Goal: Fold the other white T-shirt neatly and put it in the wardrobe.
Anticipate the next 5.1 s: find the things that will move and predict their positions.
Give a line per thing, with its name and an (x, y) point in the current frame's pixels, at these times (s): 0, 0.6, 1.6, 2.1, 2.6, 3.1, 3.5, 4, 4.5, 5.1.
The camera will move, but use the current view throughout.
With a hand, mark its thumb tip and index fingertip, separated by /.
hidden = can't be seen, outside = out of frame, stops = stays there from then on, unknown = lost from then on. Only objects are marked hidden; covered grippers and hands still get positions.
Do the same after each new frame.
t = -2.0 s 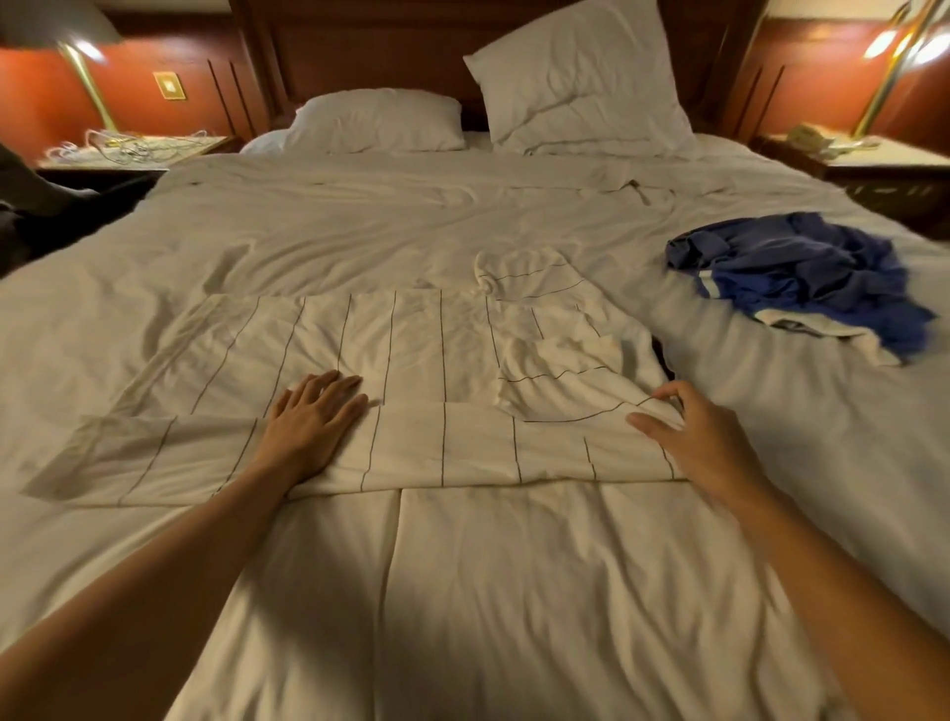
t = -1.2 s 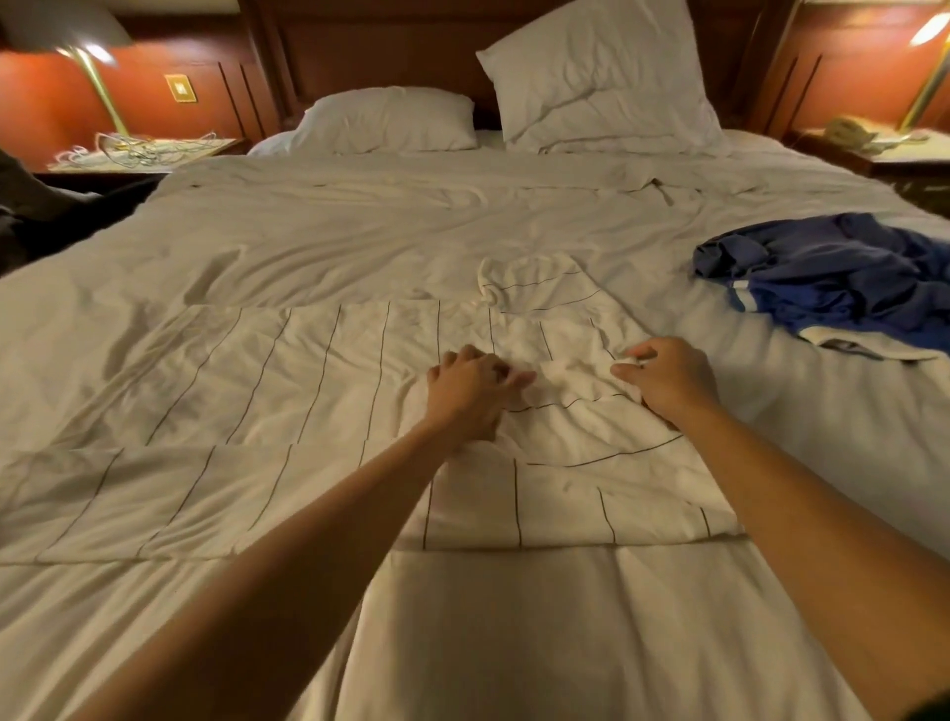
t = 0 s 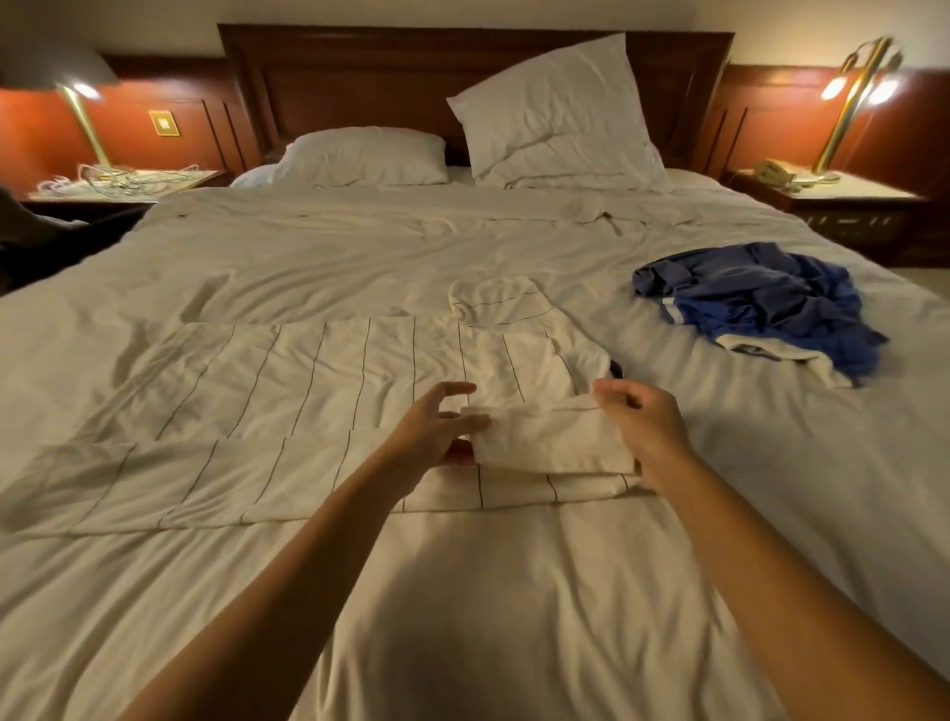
white striped polo shirt: (378, 407) (367, 409) (367, 432) (368, 453) (369, 453) (381, 458) (382, 445) (380, 440) (370, 483) (355, 480)
left hand: (491, 421)/(478, 393) (454, 452)/(431, 397) (96, 495)/(102, 473) (158, 491)/(153, 491) (160, 483)/(155, 488) (309, 421)/(300, 381) (334, 361)/(329, 333) (301, 335)/(289, 338) (177, 459)/(193, 442) (133, 433)/(130, 430)
right hand: (591, 390)/(594, 382) (574, 440)/(599, 408) (610, 467)/(640, 431) (513, 474)/(531, 484) (498, 481)/(502, 454) (435, 410)/(455, 372) (425, 354)/(428, 328) (479, 319)/(522, 332) (499, 452)/(545, 444) (463, 434)/(504, 450)

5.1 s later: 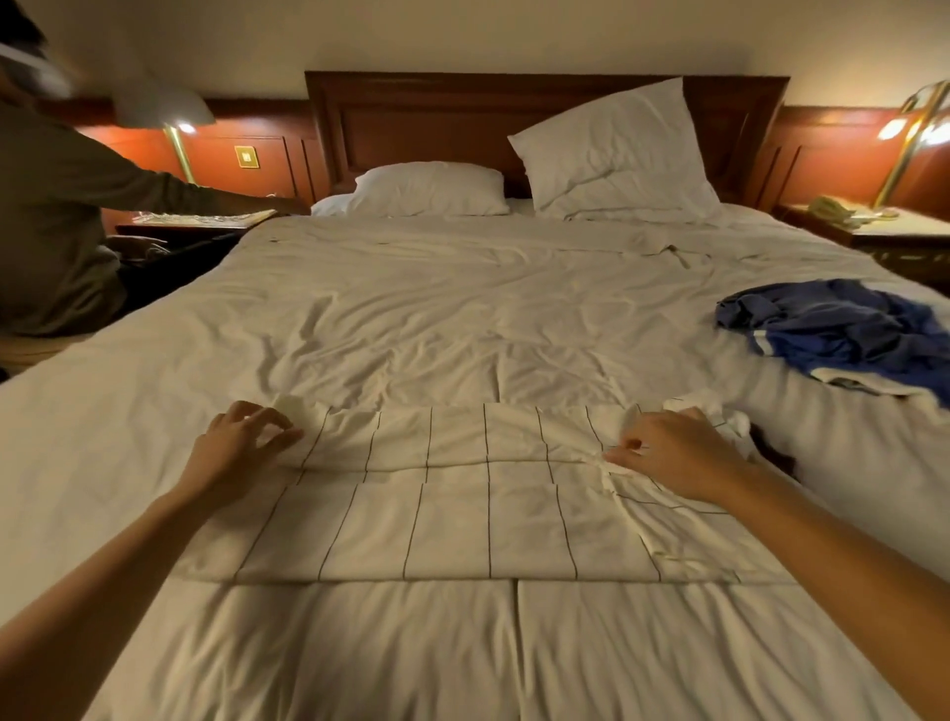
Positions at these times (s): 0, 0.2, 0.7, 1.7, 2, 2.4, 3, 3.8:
white striped polo shirt: (497, 491) (504, 492) (499, 495) (492, 494) (492, 496) (497, 496) (498, 501) (539, 491)
left hand: (296, 437)/(290, 435) (295, 414)/(266, 411) (269, 405)/(252, 418) (277, 424)/(240, 443) (265, 446)/(245, 440) (361, 445)/(351, 420) (520, 435)/(503, 418) (643, 377)/(619, 371)
right hand: (601, 452)/(639, 469) (530, 471)/(534, 457) (542, 471)/(546, 470) (501, 473)/(508, 471) (504, 469)/(510, 468) (497, 439)/(511, 413) (662, 437)/(665, 434) (726, 355)/(729, 359)

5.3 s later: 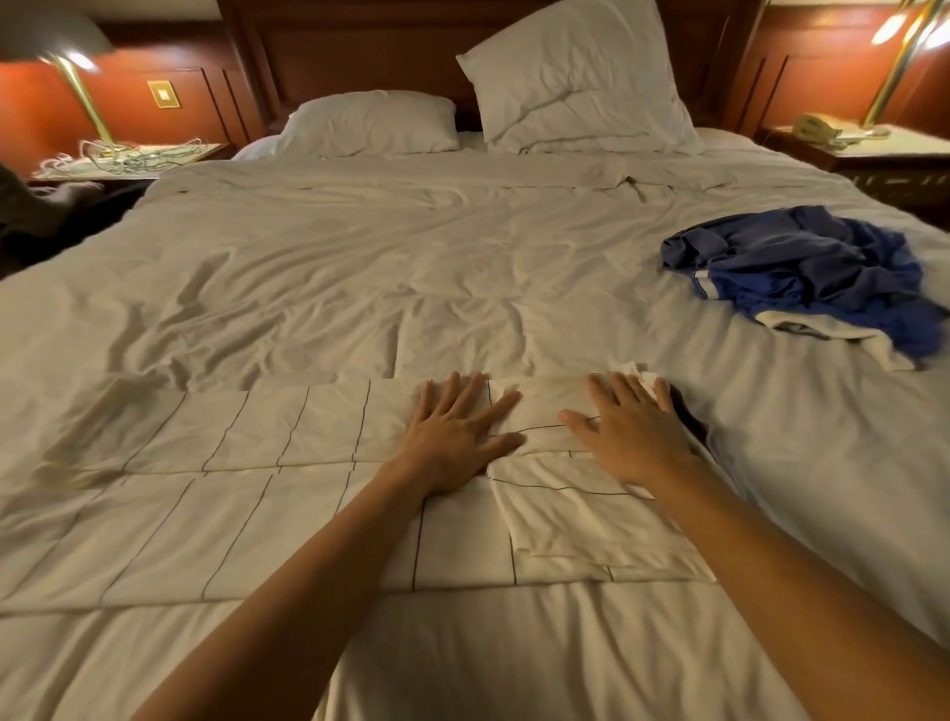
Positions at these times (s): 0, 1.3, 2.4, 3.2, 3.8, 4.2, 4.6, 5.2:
white striped polo shirt: (378, 483) (351, 484) (490, 475) (499, 474) (490, 475) (496, 474) stops
left hand: (519, 439)/(517, 390) (97, 482)/(112, 443) (362, 474)/(356, 424) (336, 382)/(332, 384) (360, 430)/(358, 390) (367, 465)/(368, 427) (368, 469)/(362, 422) (365, 463)/(363, 419)
right hand: (566, 409)/(591, 373) (335, 484)/(383, 422) (460, 493)/(466, 447) (461, 371)/(472, 361) (451, 477)/(482, 443) (461, 488)/(473, 463) (429, 468)/(445, 429) (628, 404)/(670, 379)

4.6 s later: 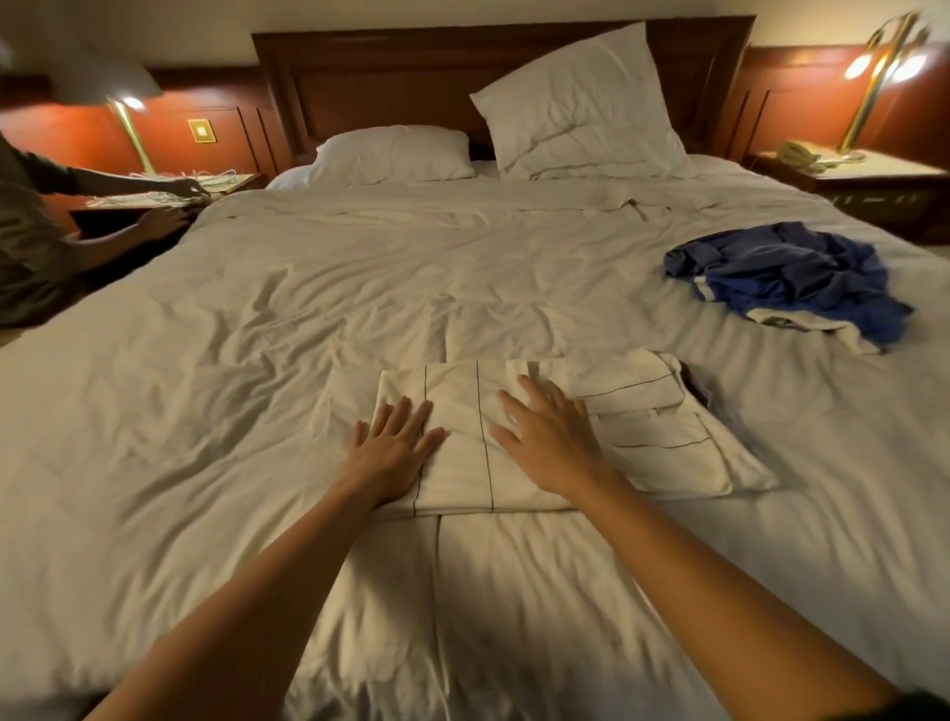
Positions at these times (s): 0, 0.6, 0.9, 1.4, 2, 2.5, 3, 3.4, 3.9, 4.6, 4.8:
white striped polo shirt: (546, 434) (545, 435) (542, 433) (523, 423) (423, 448) (438, 448) (482, 399) (483, 426) (488, 442) stops
left hand: (438, 433)/(427, 399) (433, 430)/(426, 397) (432, 421)/(427, 392) (355, 365)/(389, 371) (381, 407)/(361, 385) (397, 426)/(369, 343) (439, 335)/(435, 291) (414, 430)/(380, 420) (400, 439)/(391, 438) (403, 375)/(396, 373) (409, 368)/(404, 362)
right hand: (493, 425)/(500, 399) (645, 376)/(677, 359) (633, 390)/(666, 404) (599, 330)/(600, 323) (415, 432)/(421, 405) (439, 393)/(463, 386) (557, 371)/(576, 356) (565, 440)/(578, 425) (580, 437)/(593, 428) (567, 377)/(570, 370) (556, 359)/(562, 355)

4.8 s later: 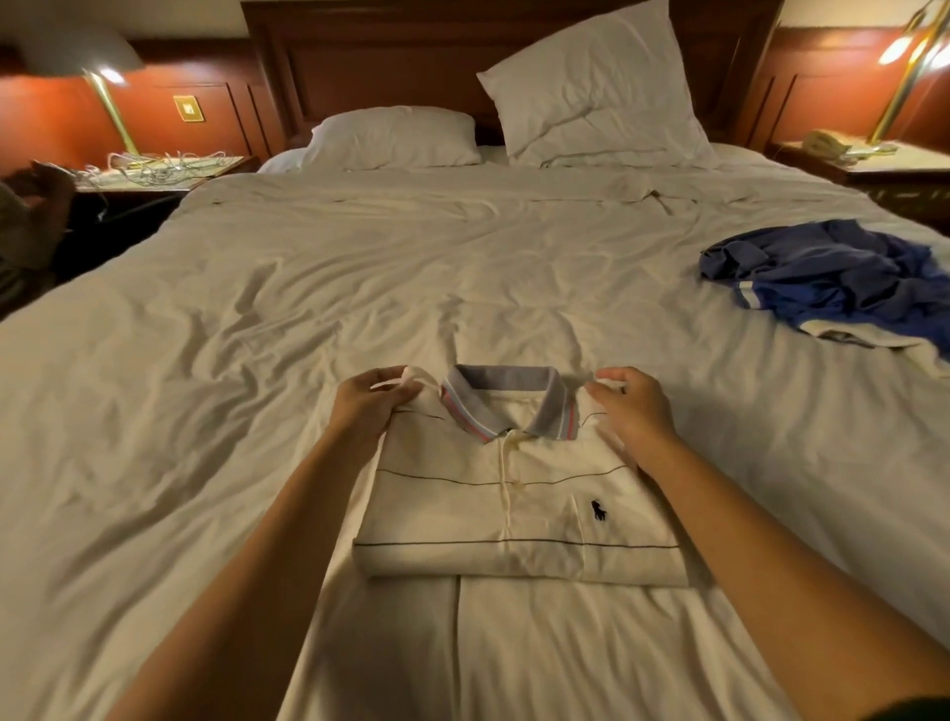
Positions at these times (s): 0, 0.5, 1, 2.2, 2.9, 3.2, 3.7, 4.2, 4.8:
white striped polo shirt: (514, 479) (514, 484) (514, 486) (514, 485) (512, 499) (514, 501) (513, 487) (509, 491) (514, 485)
left hand: (417, 390)/(411, 382) (403, 403)/(393, 411) (473, 430)/(483, 408) (420, 437)/(413, 421) (417, 394)/(406, 413) (412, 393)/(407, 407) (479, 465)/(441, 425) (466, 426)/(427, 395) (461, 412)/(446, 413)
right hand: (591, 382)/(597, 377) (589, 379)/(607, 391) (558, 424)/(545, 418) (602, 458)/(603, 442) (585, 395)/(603, 419) (602, 402)/(610, 403) (572, 489)/(577, 442) (553, 410)/(582, 396) (553, 412)/(591, 407)

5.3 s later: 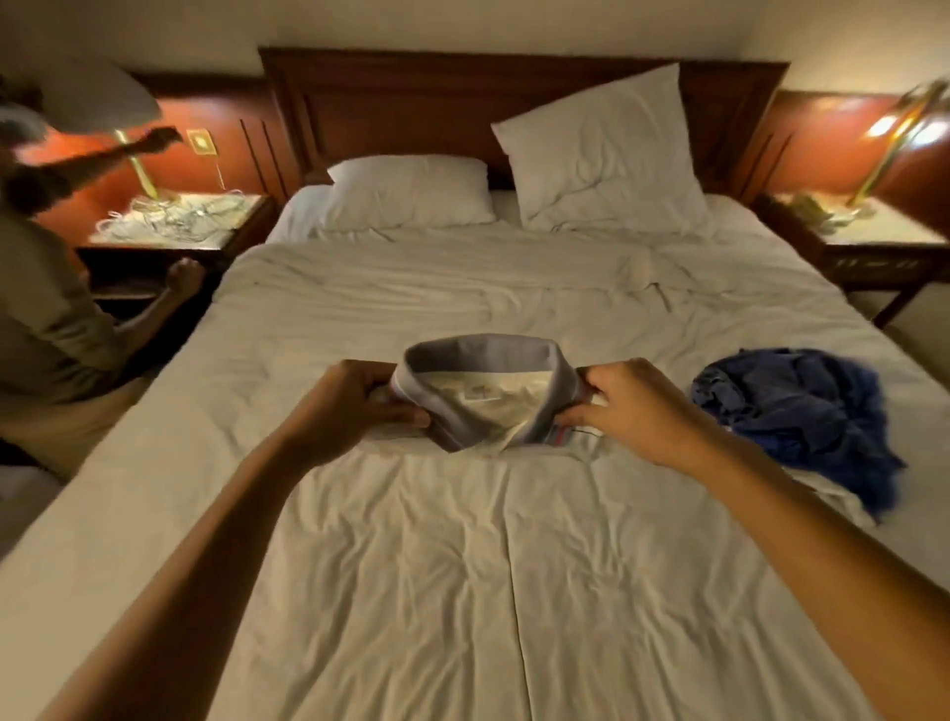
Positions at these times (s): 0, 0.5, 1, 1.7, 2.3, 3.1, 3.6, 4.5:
white striped polo shirt: (487, 404) (345, 440) (319, 595) hidden hidden hidden hidden hidden
left hand: (434, 426)/(432, 402) (275, 383)/(266, 357) (241, 531)/(252, 482) unknown
right hand: (554, 420)/(576, 412) (455, 427)/(505, 431) (453, 649)/(519, 674) unknown

